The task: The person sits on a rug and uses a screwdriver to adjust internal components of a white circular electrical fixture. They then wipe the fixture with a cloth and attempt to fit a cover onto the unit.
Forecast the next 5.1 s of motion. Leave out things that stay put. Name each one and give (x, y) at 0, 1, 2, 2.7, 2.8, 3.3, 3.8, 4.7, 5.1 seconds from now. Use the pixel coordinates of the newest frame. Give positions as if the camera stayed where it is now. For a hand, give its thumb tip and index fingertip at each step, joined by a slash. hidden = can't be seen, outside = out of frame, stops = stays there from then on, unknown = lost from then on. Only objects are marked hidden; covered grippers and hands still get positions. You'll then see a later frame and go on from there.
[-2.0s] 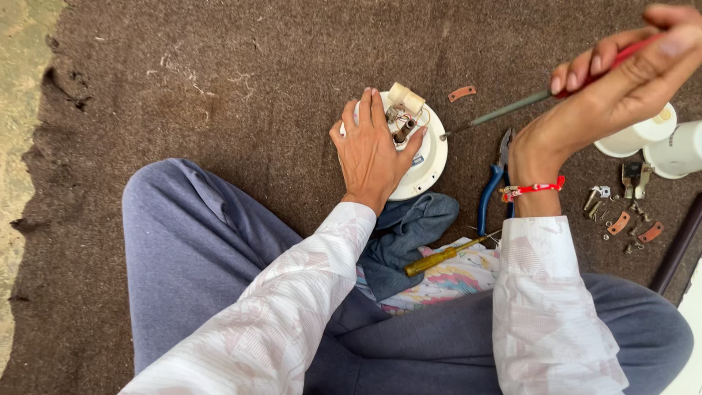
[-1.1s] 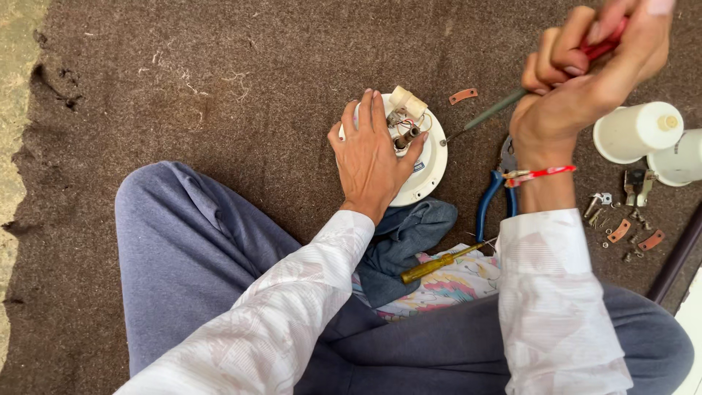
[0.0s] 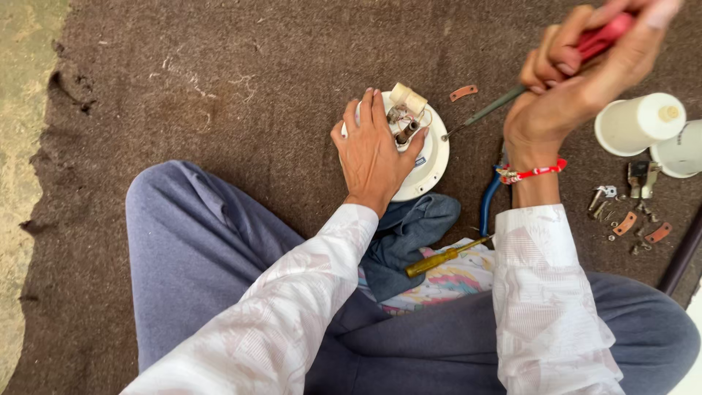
red-handled screwdriver: (537, 80) (544, 70) (535, 94) (553, 92) (545, 98) (547, 95) (539, 95) (472, 66) (386, 16)
left hand: (424, 131)/(376, 92) (428, 130)/(379, 89) (430, 129)/(379, 84) (483, 120)/(470, 57) (503, 118)/(505, 51) (520, 114)/(516, 82) (524, 123)/(483, 105) (453, 100)/(430, 70) (382, 70)/(382, 49)
right hand: (664, 31)/(588, 38) (666, 5)/(631, 5) (575, 33)/(605, 20) (618, 38)/(618, 16) (583, 54)/(610, 20) (601, 51)/outside (595, 38)/(623, 5) (494, 56)/(577, 15) outside

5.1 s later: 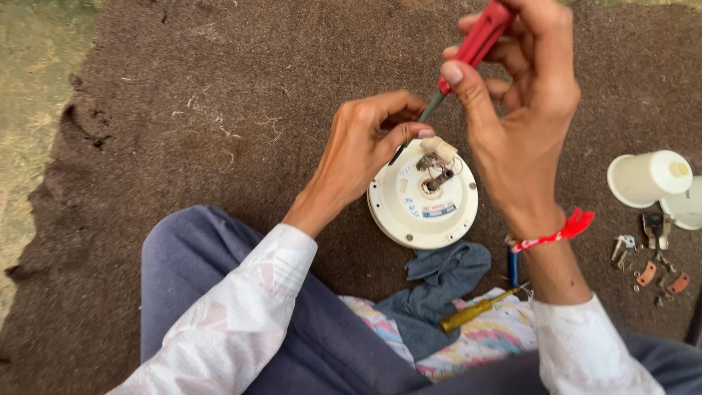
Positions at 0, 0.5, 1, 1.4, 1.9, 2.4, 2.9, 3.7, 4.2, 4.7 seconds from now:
red-handled screwdriver: (445, 86) (434, 88) (430, 93) (427, 91) (413, 85) (420, 86) (425, 91) (389, 83) (422, 109) (393, 119)
white circular fixture (fan motor): (423, 194) (423, 194) (423, 194) (423, 194) (423, 194) (431, 202) (427, 192) (427, 188) (432, 204) (437, 199)
left hand: (428, 128)/(426, 109) (415, 121)/(417, 106) (416, 124)/(415, 109) (411, 124)/(409, 109) (383, 144)/(373, 127) (383, 171)/(382, 171) (377, 168)/(377, 163) (377, 164)/(379, 162) (387, 180)/(382, 165) (386, 171)/(391, 160)
right hand: (447, 69)/(497, 12) (442, 80)/(486, 23) (432, 85)/(471, 23) (425, 83)/(468, 29) (415, 25)/(424, 28) (457, 9)/(442, 14) (472, 22)/(463, 26) (430, 26)/(411, 56) (465, 18)/(460, 32) (432, 21)/(421, 38)

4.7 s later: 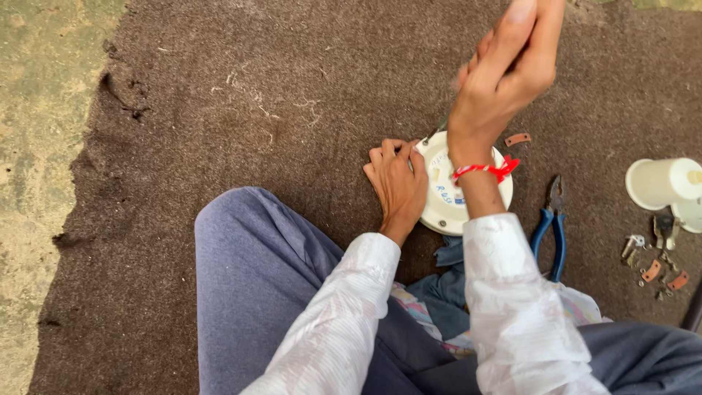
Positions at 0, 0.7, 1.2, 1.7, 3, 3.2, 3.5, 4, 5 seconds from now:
red-handled screwdriver: (461, 102) (453, 68) (465, 75) (497, 96) (581, 108) (578, 115) (577, 113) (577, 113) (564, 101)
left hand: (416, 152)/(419, 142) (416, 147)/(418, 139) (425, 150)/(431, 131) (439, 147)/(451, 133) (452, 145)/(455, 134) (452, 143)/(454, 133) (452, 143)/(454, 133) (452, 144)/(455, 135) (457, 161)/(470, 136)
right hand: (525, 11)/(503, 26) outside/(474, 35) outside/(484, 15) (497, 74)/(511, 73) (591, 114)/(597, 106) (587, 115)/(595, 108) (587, 114)/(595, 106) (588, 112)/(594, 104) (575, 101)/(574, 105)

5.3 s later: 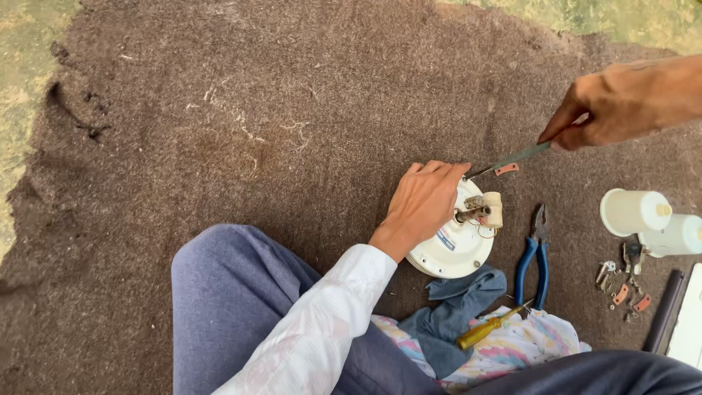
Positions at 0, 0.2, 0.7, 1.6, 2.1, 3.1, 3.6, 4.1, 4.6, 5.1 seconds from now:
red-handled screwdriver: (552, 143) (564, 153) (565, 156) (557, 150) (546, 142) (557, 135) (567, 153) (547, 145) (552, 141) (571, 167)
left hand: (451, 189)/(464, 166) (451, 189)/(464, 167) (495, 171)/(509, 151) (531, 163)/(536, 175) (524, 160)/(529, 166) (509, 158)/(506, 165) (437, 198)/(436, 178) (427, 192)/(430, 180) (422, 186)/(428, 176) (419, 180)/(424, 169)
right hand: (572, 145)/(562, 143) (585, 164)/(565, 155) (579, 169)/(553, 162) (589, 169)/(551, 154) (551, 158)/(593, 129) (694, 96)/(639, 79) (682, 118)/(624, 113) (654, 112)/(603, 114) (649, 108)/(614, 126) (675, 133)/(622, 151)

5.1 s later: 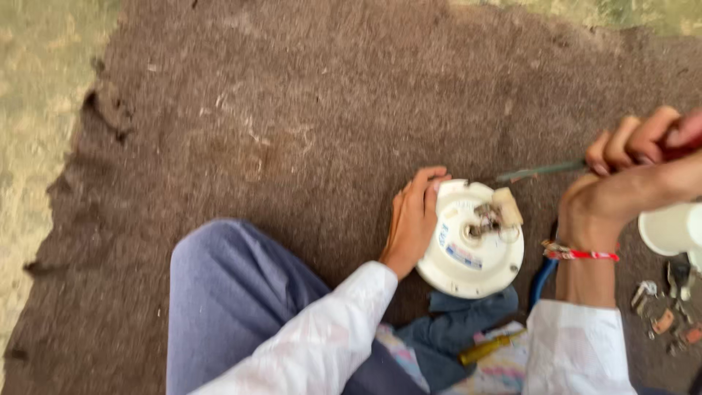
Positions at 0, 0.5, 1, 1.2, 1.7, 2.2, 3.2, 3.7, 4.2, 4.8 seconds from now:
red-handled screwdriver: (598, 161) (646, 143) (659, 146) (614, 138) (572, 135) (568, 133) (567, 128) (549, 139) (523, 156) hidden
left hand: (436, 178)/(442, 168) (438, 180)/(443, 168) (556, 184)/(547, 172) (547, 178)/(535, 174) (519, 171)/(506, 170) (504, 168)/(499, 168) (551, 64)/(541, 85) (688, 62)/outside (669, 73)/(646, 97) (678, 71)/(662, 114)
right hand: outside/(659, 142) outside outside outside outside/(641, 88) outside/(636, 85) (660, 56)/(593, 85) (649, 68)/(586, 97) (623, 81)/(588, 83) (645, 78)/(593, 84)

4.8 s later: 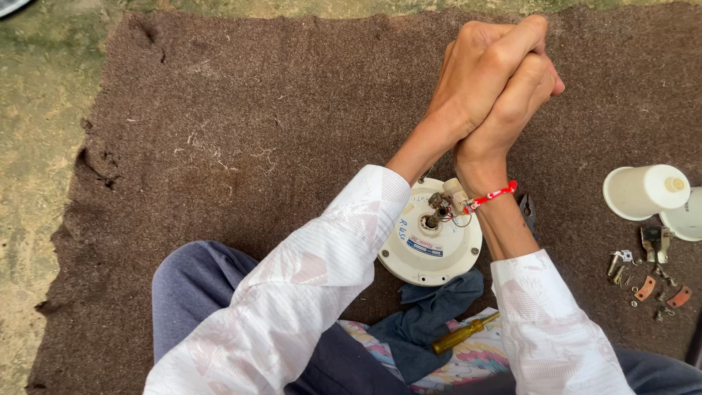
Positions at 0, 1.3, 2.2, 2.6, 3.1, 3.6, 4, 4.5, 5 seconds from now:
red-handled screwdriver: hidden (461, 112) (460, 119) (458, 121) (456, 118) (444, 107) (455, 104) (438, 114) (446, 104)
left hand: (536, 45)/(543, 84) (552, 30)/(548, 17) (525, 54)/(511, 74) (522, 58)/(500, 79) (514, 49)/(498, 74) (474, 35)/(485, 67) (494, 22)/(483, 71) outside/(466, 62) (482, 16)/(465, 64)
right hand: (531, 55)/(495, 68) (521, 39)/(485, 33) (436, 164)/(442, 158) (443, 160)/(443, 156) (439, 162)/(441, 160) (435, 157)/(426, 141) (435, 151)/(423, 142) (431, 155)/(426, 137) (433, 159)/(428, 159)

